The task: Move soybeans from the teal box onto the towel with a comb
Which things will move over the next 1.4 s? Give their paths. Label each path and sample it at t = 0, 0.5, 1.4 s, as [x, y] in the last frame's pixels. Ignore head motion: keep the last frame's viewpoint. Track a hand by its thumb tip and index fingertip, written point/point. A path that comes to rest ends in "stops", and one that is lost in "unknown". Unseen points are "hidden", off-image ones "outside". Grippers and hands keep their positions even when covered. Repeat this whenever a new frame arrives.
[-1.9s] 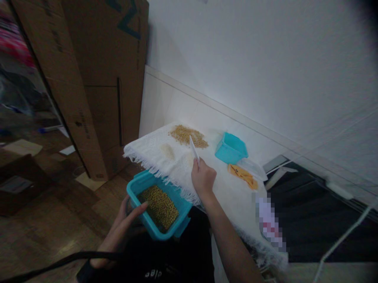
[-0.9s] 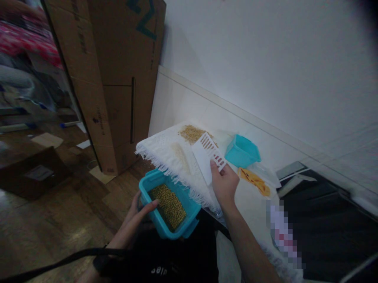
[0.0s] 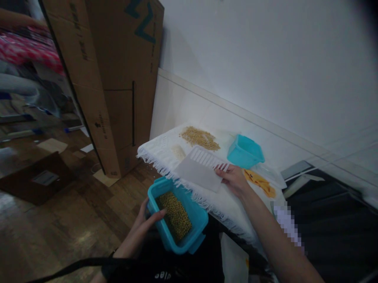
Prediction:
teal plastic box with soybeans: [177, 215] [178, 213] [174, 204]
white slotted plastic comb: [202, 167] [188, 153] [193, 131]
left hand: [164, 205]/[153, 195] [166, 202]/[155, 192] [158, 196]/[148, 189]
right hand: [214, 170]/[213, 169] [198, 151]/[197, 153] [200, 131]/[199, 132]

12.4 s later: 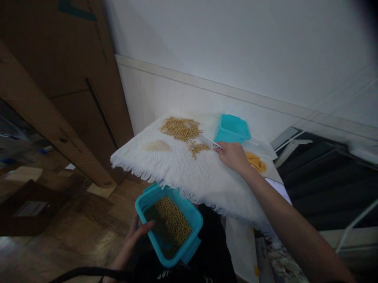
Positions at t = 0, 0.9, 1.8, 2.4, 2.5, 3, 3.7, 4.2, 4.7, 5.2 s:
teal plastic box with soybeans: [169, 225] [169, 227] [171, 230] [172, 233] [174, 233] [175, 234] [172, 233] [178, 233] [185, 236] [178, 231]
white slotted plastic comb: [210, 143] [210, 150] [206, 144] [208, 151] [208, 151] [197, 141] [198, 146] [223, 150] [237, 150] [234, 158]
small pile of soybeans: [198, 148] [206, 158] [199, 160] [199, 162] [198, 161] [197, 159] [195, 159] [200, 167] stops
left hand: [151, 218]/[144, 205] [160, 232]/[159, 210] unknown
right hand: [217, 148]/[215, 148] [220, 158]/[219, 158] [216, 149]/[215, 149] [217, 155]/[215, 153] [218, 154]/[216, 153] [205, 144]/[205, 145] [206, 148]/[205, 147] [229, 155]/[227, 154] [245, 159]/[244, 158] [240, 165]/[241, 163]

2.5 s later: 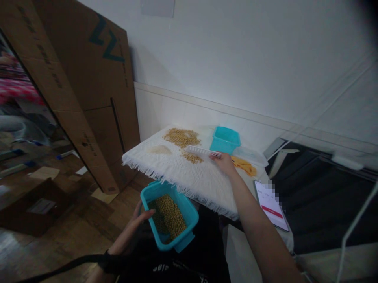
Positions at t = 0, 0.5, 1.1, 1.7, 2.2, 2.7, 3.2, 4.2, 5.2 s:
teal plastic box with soybeans: [169, 215] [170, 217] [168, 216] [173, 216] [178, 218] [172, 214] stops
white slotted plastic comb: [203, 153] [194, 145] [195, 149] [214, 152] [227, 152] [225, 159] [223, 161] [215, 168] [220, 165]
left hand: [155, 207]/[150, 196] [155, 206]/[149, 197] [153, 205]/[148, 197] [158, 208]/[152, 198] [166, 209]/[159, 198] [161, 206]/[153, 196] [159, 206]/[155, 195] [159, 206]/[153, 196] [160, 205]/[150, 197]
right hand: [211, 156]/[210, 155] [200, 147]/[201, 149] [201, 151]/[201, 150] [219, 155]/[218, 156] [232, 159]/[233, 159] [229, 165]/[231, 164] [226, 167]/[227, 164] [221, 176]/[223, 180] [223, 170]/[225, 177]

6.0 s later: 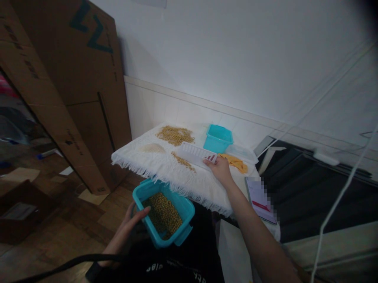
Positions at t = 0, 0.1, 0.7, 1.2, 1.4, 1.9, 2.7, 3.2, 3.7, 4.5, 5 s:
white slotted plastic comb: [197, 156] [195, 155] [256, 159] [207, 161] [197, 155] [196, 158] [209, 177] [201, 184] [192, 194] [203, 177] [211, 177]
left hand: [151, 206]/[140, 197] [150, 205]/[139, 197] [151, 206]/[140, 197] [150, 206]/[141, 197] [151, 207]/[142, 199] [150, 206]/[142, 198] [154, 204]/[147, 196] [153, 201]/[144, 194] [153, 201]/[146, 193] [151, 200]/[142, 194] [148, 204]/[138, 197]
right hand: [204, 160]/[204, 161] [202, 160]/[202, 160] [254, 167]/[259, 167] [216, 164]/[216, 163] [205, 159]/[205, 160] [203, 161]/[203, 162] [217, 185]/[218, 186] [209, 190]/[207, 189] [202, 200]/[197, 198] [209, 184]/[211, 183] [216, 186]/[218, 185]

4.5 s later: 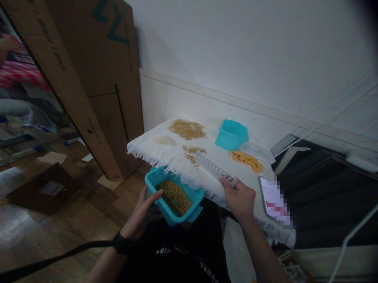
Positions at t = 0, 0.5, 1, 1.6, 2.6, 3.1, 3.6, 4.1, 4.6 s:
teal plastic box with soybeans: [174, 197] [171, 197] [171, 197] [173, 198] [171, 197] [171, 197] [170, 196] [168, 195] [166, 198]
white slotted plastic comb: [215, 171] [224, 171] [210, 175] [208, 175] [211, 164] [211, 164] [208, 164] [203, 174] [208, 181]
left hand: [163, 188]/[155, 182] [161, 191]/[150, 185] [160, 191]/[152, 183] [161, 192]/[153, 184] [160, 191]/[152, 184] [159, 191]/[151, 183] [158, 190]/[151, 183] [157, 191]/[150, 181] [155, 197]/[152, 186]
right hand: [222, 178]/[223, 178] [229, 181]/[230, 181] [217, 184]/[216, 184] [215, 185]/[215, 185] [220, 171]/[220, 173] [219, 171]/[219, 173] [216, 173]/[216, 175] [211, 181]/[209, 181] [215, 191]/[214, 189]

